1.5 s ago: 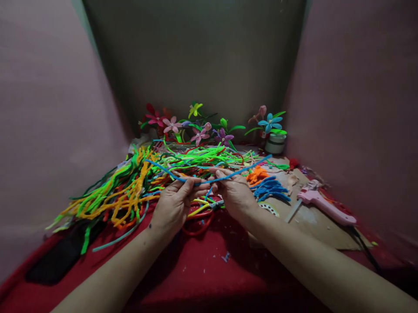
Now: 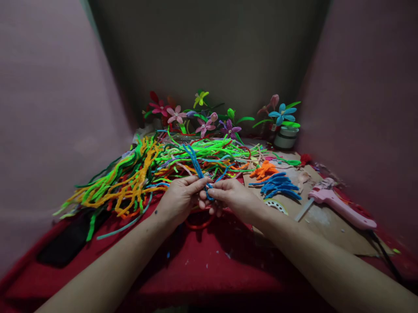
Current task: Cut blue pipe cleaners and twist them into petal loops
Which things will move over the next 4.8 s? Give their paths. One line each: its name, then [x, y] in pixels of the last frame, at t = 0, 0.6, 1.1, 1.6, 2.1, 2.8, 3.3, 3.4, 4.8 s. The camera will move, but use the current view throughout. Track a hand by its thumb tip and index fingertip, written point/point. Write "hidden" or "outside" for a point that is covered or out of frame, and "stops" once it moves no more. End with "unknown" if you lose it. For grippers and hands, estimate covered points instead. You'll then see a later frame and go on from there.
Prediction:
blue pipe cleaner: [201, 173] [198, 174] [198, 175] [201, 176] [201, 176] [201, 179] [207, 186] [208, 187] [200, 188]
left hand: [209, 180]/[211, 183] [202, 174]/[206, 176] [208, 179]/[208, 181] [211, 180]/[210, 182] [212, 182]/[211, 184] [208, 179]/[203, 187] [211, 182]/[200, 191] [211, 183]/[199, 192] [208, 201]/[203, 207]
right hand: [208, 193]/[205, 201] [208, 189]/[212, 186] [214, 188]/[209, 190] [211, 193]/[208, 198] [210, 196]/[207, 196] [209, 193]/[214, 198] [208, 192]/[210, 198] [208, 192]/[211, 199] [213, 203]/[215, 212]

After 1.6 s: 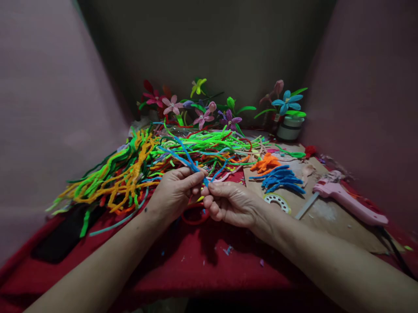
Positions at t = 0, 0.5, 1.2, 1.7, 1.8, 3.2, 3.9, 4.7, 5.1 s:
blue pipe cleaner: [197, 170] [197, 171] [196, 173] [203, 181] [204, 182] [195, 183] [186, 201] [207, 173] [211, 181]
left hand: [207, 175]/[206, 177] [207, 177]/[207, 178] [204, 173]/[199, 181] [207, 177]/[196, 186] [207, 177]/[195, 187] [204, 197]/[199, 203] [201, 195]/[203, 195] [203, 185]/[204, 186] [204, 188]/[204, 193]
right hand: [208, 188]/[204, 194] [206, 191]/[203, 192] [205, 189]/[210, 193] [204, 187]/[206, 194] [204, 188]/[207, 194] [210, 199]/[211, 208] [208, 194]/[209, 202] [209, 189]/[212, 198] [212, 191]/[211, 202]

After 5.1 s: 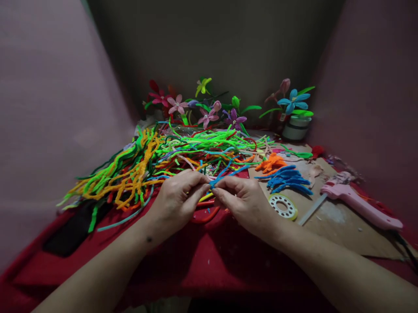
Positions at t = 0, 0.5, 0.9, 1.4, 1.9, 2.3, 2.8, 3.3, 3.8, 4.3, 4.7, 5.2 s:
blue pipe cleaner: [217, 180] [211, 189] [212, 187] [214, 186] [211, 184] [210, 179] [212, 188] [224, 194] [221, 186] [226, 182] stops
left hand: [210, 187]/[209, 191] [212, 187]/[210, 197] [213, 180]/[211, 184] [214, 177]/[214, 183] [211, 173]/[208, 180] [218, 180]/[214, 187] [218, 185]/[217, 189] [229, 206]/[215, 212] [224, 202]/[208, 210] [222, 188]/[222, 195] [222, 190]/[216, 199] [220, 194]/[217, 198]
right hand: [218, 189]/[217, 201] [212, 196]/[214, 208] [208, 190]/[210, 204] [208, 192]/[211, 202] [209, 189]/[210, 198] [212, 192]/[216, 207] [217, 183]/[215, 183] [221, 176]/[224, 182] [217, 180]/[221, 185] [223, 175]/[224, 179] stops

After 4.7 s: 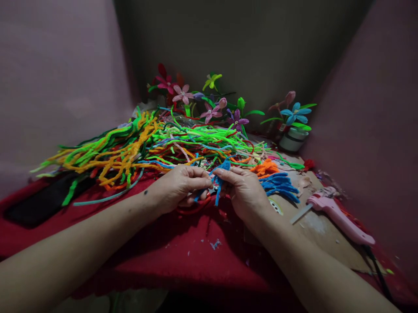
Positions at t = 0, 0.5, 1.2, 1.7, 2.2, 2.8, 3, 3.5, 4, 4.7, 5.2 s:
blue pipe cleaner: [220, 177] [220, 178] [221, 177] [219, 177] [215, 181] [213, 183] [213, 183] [213, 183] [214, 183] [216, 178] [215, 174]
left hand: [215, 184]/[207, 191] [212, 187]/[208, 191] [211, 182]/[215, 177] [209, 179]/[215, 181] [209, 186]/[211, 189] [207, 192]/[210, 196] [208, 192]/[211, 196] [210, 195]/[211, 199] [209, 198]/[214, 198] [213, 196]/[213, 201] [216, 190]/[205, 192]
right hand: [216, 171]/[218, 175] [217, 170]/[219, 173] [222, 169]/[225, 172] [216, 176]/[217, 178] [209, 183]/[216, 187] [206, 188]/[216, 192] [207, 189]/[215, 194] [205, 189]/[211, 196] [204, 187]/[213, 196] [207, 181]/[215, 192] [213, 178]/[216, 191]

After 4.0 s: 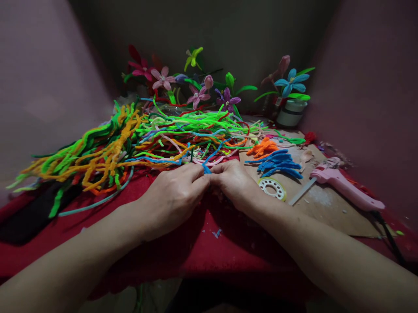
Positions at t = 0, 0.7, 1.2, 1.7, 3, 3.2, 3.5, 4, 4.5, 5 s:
blue pipe cleaner: [207, 170] [207, 165] [206, 161] [207, 159] [209, 164] [209, 165] [210, 164] [209, 161] [205, 164] [208, 158]
left hand: [203, 187]/[209, 186] [206, 184]/[208, 190] [209, 178]/[197, 182] [210, 176]/[203, 177] [208, 176]/[209, 181] [208, 174]/[208, 181] [208, 170]/[211, 175] [203, 170]/[204, 178] [204, 174]/[193, 183] [197, 165]/[200, 173]
right hand: [196, 177]/[208, 185] [198, 169]/[209, 180] [204, 166]/[210, 179] [203, 162]/[207, 171] [208, 150]/[214, 159] [208, 150]/[213, 159] [210, 150]/[214, 157] [212, 150]/[214, 155] [208, 153]/[211, 160] [213, 145]/[215, 153]

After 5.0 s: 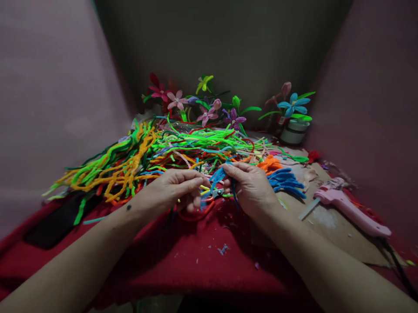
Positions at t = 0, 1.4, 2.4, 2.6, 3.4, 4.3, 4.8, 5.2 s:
blue pipe cleaner: [217, 177] [209, 170] [212, 173] [210, 175] [215, 185] [215, 186] [213, 185] [215, 188]
left hand: [208, 184]/[210, 190] [207, 181]/[201, 184] [210, 187]/[210, 184] [210, 188]/[211, 187] [214, 192]/[212, 200] [206, 195]/[202, 201] [209, 186]/[209, 184] [211, 198]/[206, 205]
right hand: [222, 166]/[224, 173] [216, 175]/[216, 175] [211, 181]/[216, 190] [210, 184]/[214, 188] [214, 176]/[215, 177] [219, 174]/[220, 176] [213, 177]/[215, 178] [217, 176]/[220, 177]

